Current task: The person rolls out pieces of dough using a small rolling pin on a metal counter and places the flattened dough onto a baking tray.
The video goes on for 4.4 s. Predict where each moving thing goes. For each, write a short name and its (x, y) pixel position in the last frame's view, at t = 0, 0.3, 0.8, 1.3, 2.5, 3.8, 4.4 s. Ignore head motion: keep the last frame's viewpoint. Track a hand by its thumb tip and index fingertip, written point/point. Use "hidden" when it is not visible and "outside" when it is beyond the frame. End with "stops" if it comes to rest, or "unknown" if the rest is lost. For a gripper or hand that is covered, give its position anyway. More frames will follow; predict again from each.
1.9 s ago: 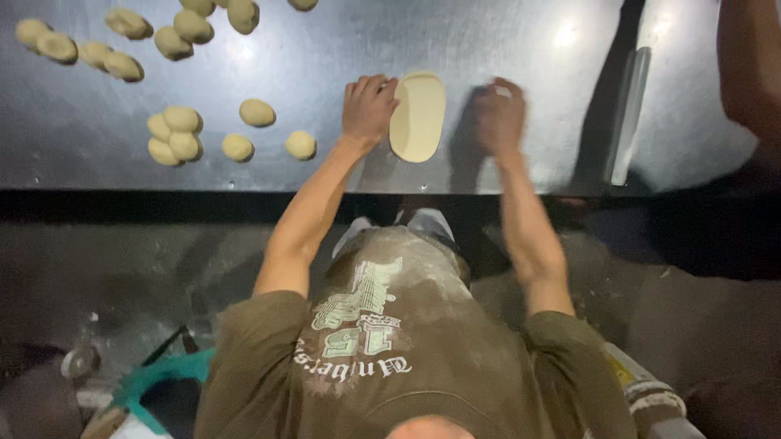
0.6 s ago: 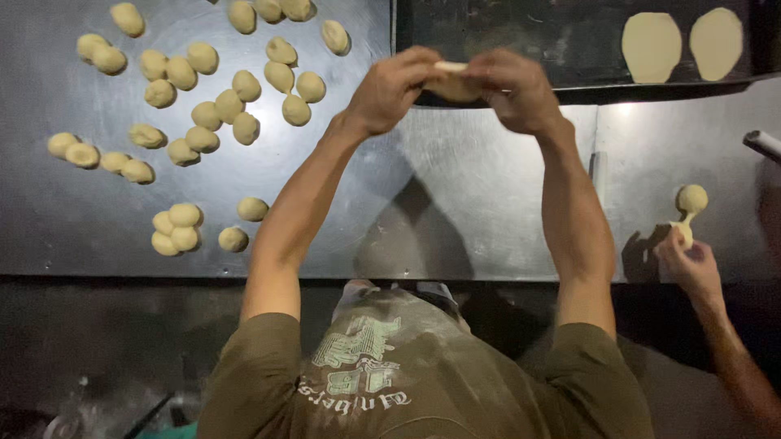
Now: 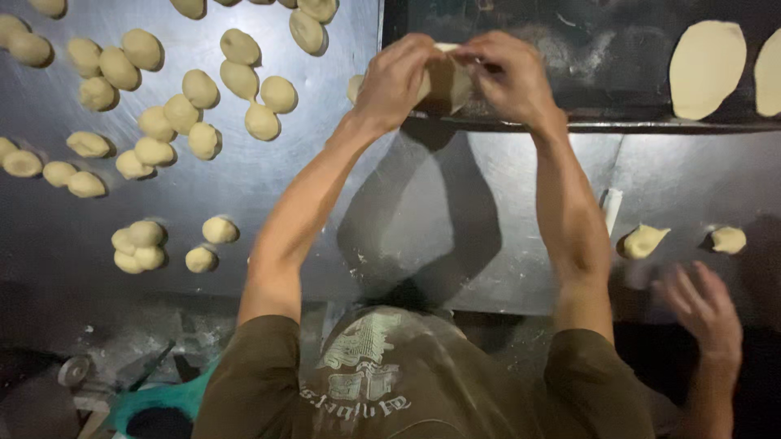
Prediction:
pale dough piece: (444, 80) (440, 74) (501, 85) (501, 85) hidden hidden hidden
pale dough piece: (356, 88) (356, 88) (381, 168) (402, 233) (425, 232) (422, 227) (422, 224)
small white rolling pin: (611, 213) (611, 213) (611, 213) (611, 213) (611, 213) (419, 244) (418, 226)
right hand: (470, 64)/(458, 51) (464, 21)/outside (409, 129)/(407, 108) (404, 244)/(395, 215) (498, 238)/(498, 219) (455, 246)/(449, 229) (440, 205)/(454, 172)

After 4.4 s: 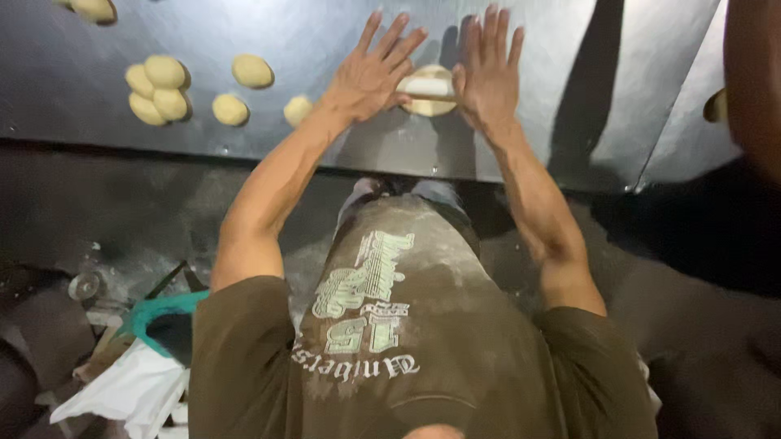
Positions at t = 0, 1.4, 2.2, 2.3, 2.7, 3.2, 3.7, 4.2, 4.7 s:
pale dough piece: (428, 91) (431, 98) (432, 87) (435, 86) (431, 113) (425, 98) (474, 147) (474, 147) (469, 82)
small white rolling pin: (423, 87) (422, 154) (425, 101) (424, 122) (425, 150) (430, 47) (445, 178) (693, 115) (698, 118)
left hand: (406, 105)/(408, 59) (396, 148)/(390, 125) (412, 121)/(404, 63) (411, 126)/(398, 76) (389, 138)/(397, 119) (409, 70)/(404, 26) (395, 170)/(410, 148) (368, 174)/(378, 157) (440, 44)/(441, 19)
right hand: (453, 63)/(474, 14) (448, 157)/(457, 127) (464, 89)/(478, 51) (457, 115)/(470, 83) (457, 147)/(455, 127) (457, 22)/outside (466, 174)/(463, 157) (653, 158)/(682, 140) (482, 52)/(490, 31)

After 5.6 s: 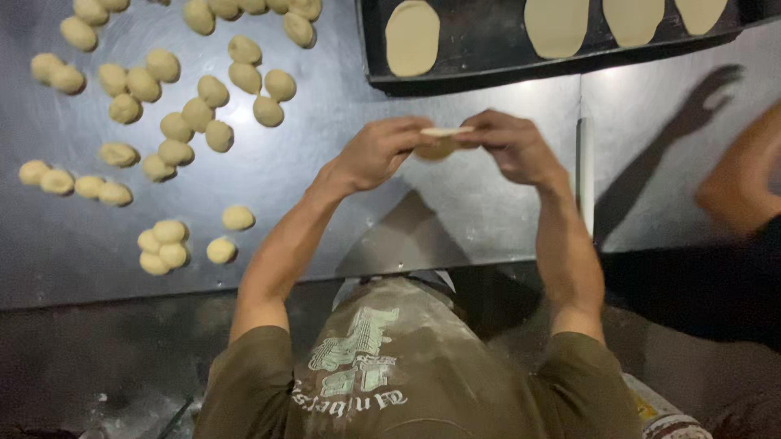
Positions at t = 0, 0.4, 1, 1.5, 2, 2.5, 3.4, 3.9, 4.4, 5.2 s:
pale dough piece: (439, 141) (487, 19) (478, 19) (511, 27) hidden hidden hidden hidden hidden hidden
pale dough piece: (291, 208) (291, 208) (291, 208) (291, 208) (338, 190) (382, 173) (379, 170) (382, 161) (387, 163) (393, 161)
small white rolling pin: (586, 178) (586, 178) (586, 178) (586, 178) (586, 178) (586, 178) (560, 152) (366, 153) (366, 133) (368, 130)
left hand: (416, 152)/(434, 139) (453, 49)/(470, 39) outside (239, 171)/(240, 159) (292, 193)/(294, 173) (371, 177)/(373, 167) (352, 201)/(354, 169) (358, 167)/(363, 147) (371, 164)/(368, 136) (379, 158)/(372, 127)
right hand: (475, 144)/(457, 142) (523, 44)/(499, 29) unknown

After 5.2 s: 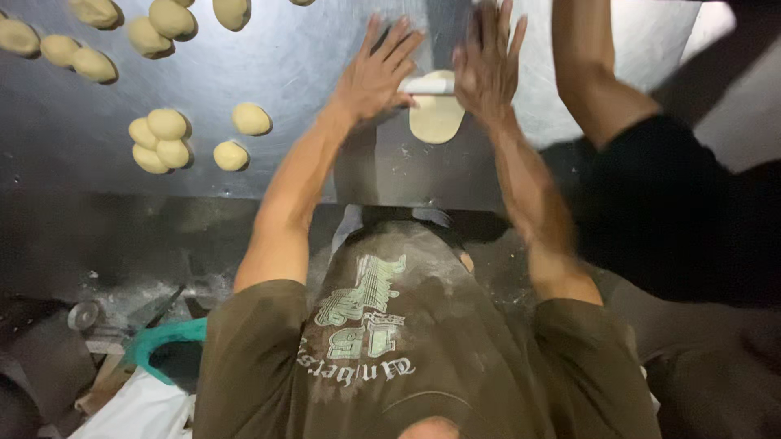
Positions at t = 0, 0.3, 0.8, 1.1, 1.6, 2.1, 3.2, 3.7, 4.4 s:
pale dough piece: (436, 107) (440, 107) (432, 130) (431, 121) (442, 90) (437, 111) (458, 121) stops
pale dough piece: (251, 118) (251, 118) (251, 118) (251, 118) (251, 118) (251, 118) (251, 118) (251, 118) (331, 142)
small white rolling pin: (427, 85) (437, 86) (432, 189) (430, 93) (435, 127) (431, 117) (441, 192) (703, 110) (700, 122)
left hand: (416, 99)/(411, 54) (419, 102)/(418, 67) (398, 168)/(397, 138) (414, 101)/(422, 53) (407, 139)/(403, 98) (404, 125)/(404, 75) (387, 190)/(402, 179) (327, 133)/(330, 123) (341, 131)/(339, 113)
right hand: (458, 49)/(477, 10) (472, 54)/(494, 17) (453, 181)/(456, 153) (456, 52)/(473, 13) (463, 124)/(473, 93) (449, 128)/(469, 87) (466, 185)/(456, 176) (677, 149)/(716, 136) (531, 137)/(556, 111)

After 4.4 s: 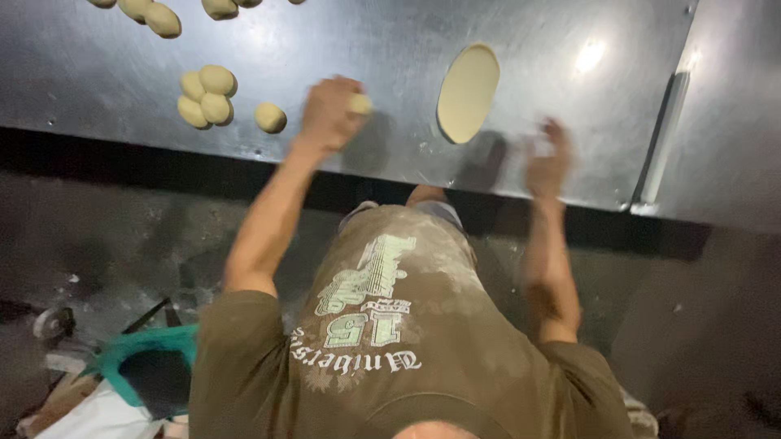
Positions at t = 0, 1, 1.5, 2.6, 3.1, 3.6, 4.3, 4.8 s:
pale dough piece: (356, 105) (397, 56) (386, 101) (376, 3) (383, 45) (374, 27) (380, 29) (366, 16)
small white rolling pin: (665, 138) (665, 138) (673, 141) (390, 36) (393, 112) (391, 52) (393, 122) (384, 26)
left hand: (360, 113)/(360, 97) (383, 126)/(389, 87) (383, 141)/(382, 103) (384, 65)/(373, 41) (375, 111)/(369, 82) (386, 73)/(382, 30) (373, 127)/(369, 107) (373, 50)/(364, 21)
right hand: (524, 142)/(546, 119) (399, 127)/(401, 88) (636, 161)/(687, 152) (410, 23)/outside (415, 122)/(422, 89) (412, 35)/outside (423, 135)/(415, 112) (402, 3)/outside

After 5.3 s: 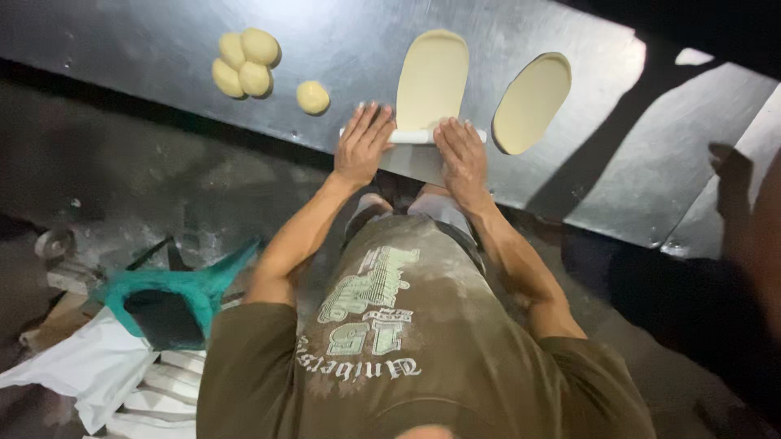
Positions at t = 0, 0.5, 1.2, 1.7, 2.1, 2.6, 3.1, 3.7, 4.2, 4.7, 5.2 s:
pale dough piece: (532, 104) (532, 104) (532, 104) (532, 104) (532, 104) (486, 138) (674, 110) outside outside hidden hidden
pale dough piece: (432, 80) (411, 63) (461, 132) (518, 184) (518, 184) (518, 184) (518, 184) (518, 184) (518, 184) (423, 93) (520, 173)
small white rolling pin: (412, 135) (410, 35) (424, 169) (711, 183) (742, 194) stops
left hand: (393, 143)/(392, 117) (409, 74)/(406, 2) (393, 188)/(387, 142) (375, 184)/(379, 161) (429, 126)/(432, 108) (487, 99)/(490, 91) (630, 86)/(682, 85) outside outside (402, 50)/(406, 36) (454, 106)/(468, 106)
right hand: (449, 149)/(439, 128) (434, 49)/(459, 1) (433, 164)/(426, 147) (657, 202)/(686, 193) (593, 123)/(587, 126) (518, 105)/(517, 99) (721, 100)/(721, 81) outside outside (429, 51)/(434, 38) (521, 113)/(523, 104)

